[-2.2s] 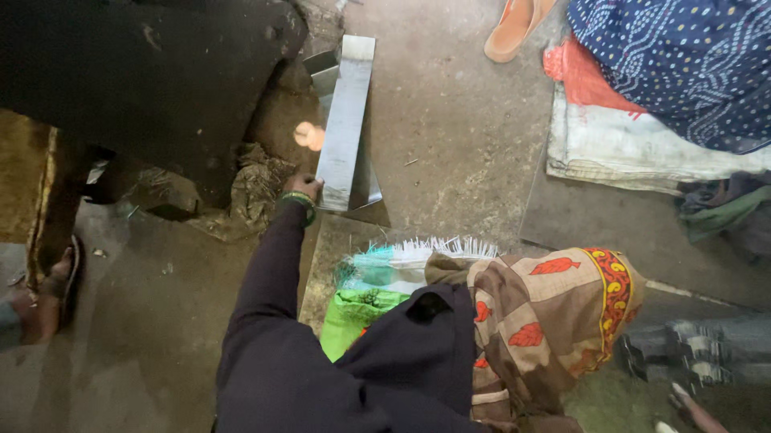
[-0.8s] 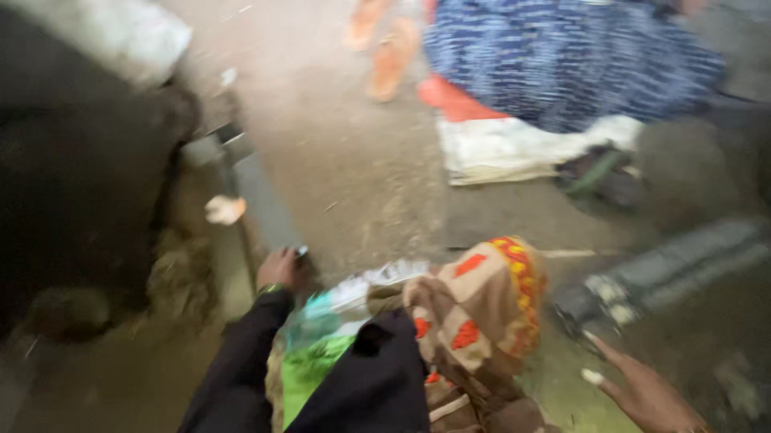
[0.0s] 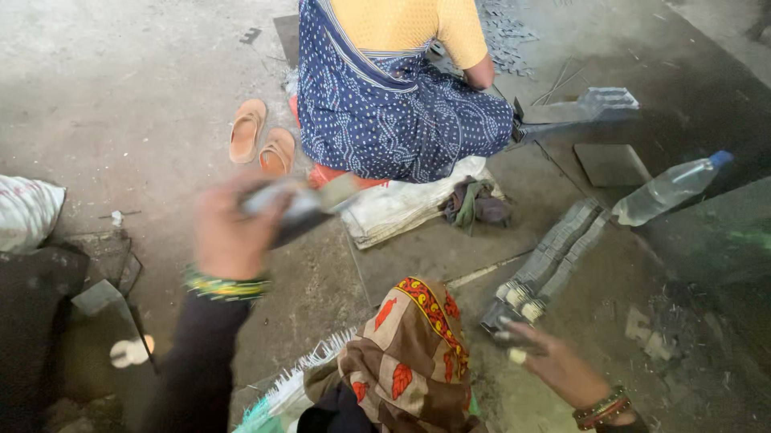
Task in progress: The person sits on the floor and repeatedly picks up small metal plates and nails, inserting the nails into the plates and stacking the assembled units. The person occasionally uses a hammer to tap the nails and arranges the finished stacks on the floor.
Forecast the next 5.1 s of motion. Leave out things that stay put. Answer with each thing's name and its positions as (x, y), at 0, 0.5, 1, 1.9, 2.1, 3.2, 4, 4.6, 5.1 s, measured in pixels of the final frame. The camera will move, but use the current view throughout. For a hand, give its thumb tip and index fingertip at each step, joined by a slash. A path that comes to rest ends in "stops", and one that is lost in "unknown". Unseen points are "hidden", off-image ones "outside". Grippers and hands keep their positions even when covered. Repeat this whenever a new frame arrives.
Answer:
long metal strip with bent ends: (301, 207) (559, 229) (680, 240) (545, 246) (541, 255) (528, 270) (528, 275) (568, 299) (568, 299)
long stack of assembled metal plates: (548, 265) (548, 265) (548, 265) (548, 265) (548, 265) (548, 265) (548, 265) (541, 250) (539, 246)
left hand: (287, 191)/(280, 177) (607, 419)/(617, 419) (558, 309)/(581, 304) (486, 193)/(499, 202) (485, 194)/(498, 203) (460, 177)/(469, 177) (486, 194)/(496, 203) (509, 236)/(507, 237) (511, 247)/(503, 237)
right hand: (516, 356)/(508, 321) (569, 325)/(551, 312) (623, 286)/(628, 283) (547, 306)/(576, 282) (549, 317)/(574, 288) (540, 329)/(556, 293) (534, 324)/(555, 290) (548, 279)/(542, 272) (544, 272)/(533, 263)

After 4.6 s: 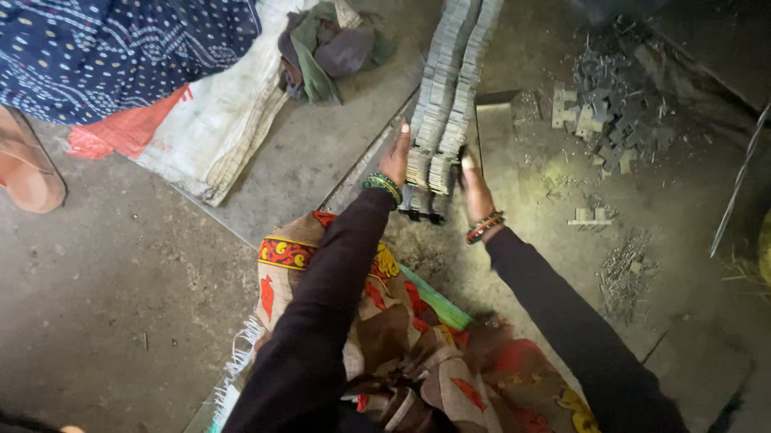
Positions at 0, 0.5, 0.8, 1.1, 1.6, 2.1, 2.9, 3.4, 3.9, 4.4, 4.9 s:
long metal strip with bent ends: (498, 162) (498, 162) (498, 162) (498, 162) (498, 162) (498, 162) (498, 162) (498, 162) (498, 162) (521, 148) (455, 90)
long stack of assembled metal plates: (448, 102) (443, 103) (446, 97) (446, 89) (450, 87) (448, 104) (452, 106) (440, 101) (435, 86) stops
notched metal plate: hidden hidden hidden hidden hidden hidden (529, 3) (568, 14) (569, 152) (571, 276) (536, 263)
left hand: (403, 131)/(403, 122) (412, 142)/(399, 126) (404, 131)/(395, 118) (418, 99)/(409, 88) (419, 53)/(421, 44) outside outside (464, 6)/outside (516, 68)/(511, 60) (508, 221)/(517, 219) (430, 189)/(443, 185)
right hand: (469, 161)/(460, 149) (461, 162)/(445, 150) (477, 160)/(463, 149) (472, 134)/(458, 131) (481, 78)/(480, 65) outside (530, 16)/(520, 18) (572, 27)/(570, 28) (637, 262)/(627, 267) (573, 307)/(568, 301) (553, 280)/(549, 271)

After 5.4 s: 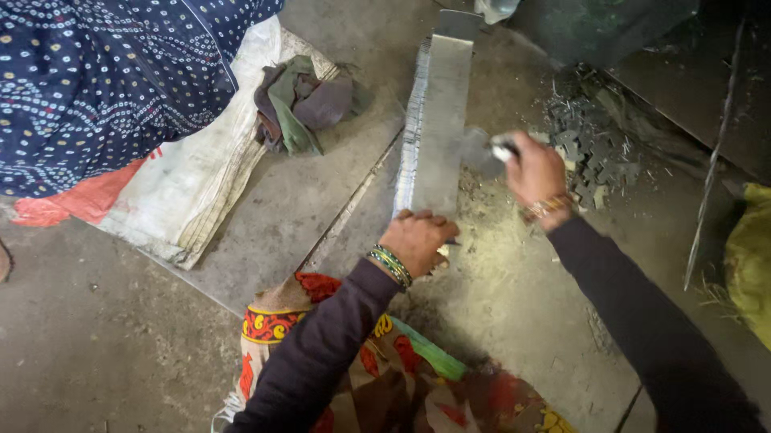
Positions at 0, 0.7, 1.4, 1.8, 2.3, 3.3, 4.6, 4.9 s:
long metal strip with bent ends: (442, 126) (435, 127) (425, 181) stops
notched metal plate: (482, 148) (440, 33) (446, 54) (449, 65) (449, 65) hidden hidden hidden
pile of loose notched metal plates: (590, 150) (590, 150) (588, 152) (581, 160) (577, 212) (580, 224) (597, 275) (597, 275)
notched metal plate: hidden hidden hidden hidden hidden hidden (545, 318) (552, 341)
left hand: (443, 263)/(452, 234) (466, 230)/(466, 199) (514, 327)/(520, 318) (526, 343)/(527, 332) (522, 347)/(526, 335) (508, 269)/(523, 274) (507, 293)/(528, 309) (505, 297)/(516, 313)
right hand: (508, 156)/(504, 142) (466, 43)/(461, 12) (594, 187)/(626, 163) (576, 150)/(608, 130) (545, 229)/(560, 187) (517, 212)/(507, 192) (544, 338)/(565, 320) (550, 352)/(554, 349)

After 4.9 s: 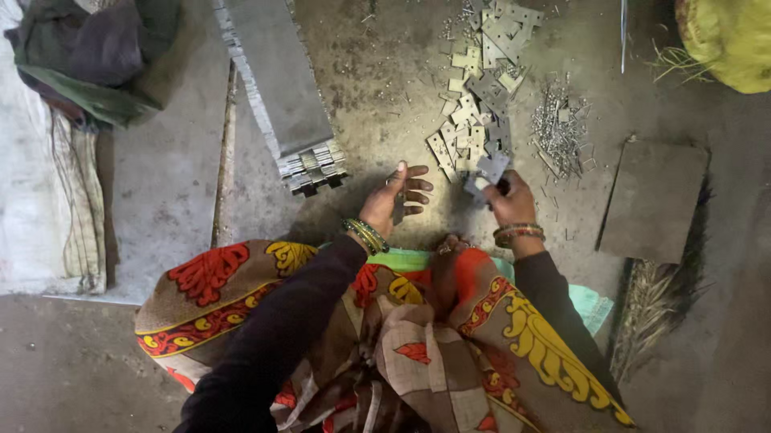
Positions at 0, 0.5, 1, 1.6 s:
notched metal plate: (488, 176) (512, 167) (536, 163) (516, 164)
right hand: (489, 189)/(494, 182) (508, 168)/(513, 155) (531, 171)/(534, 164) (507, 169)/(519, 159)

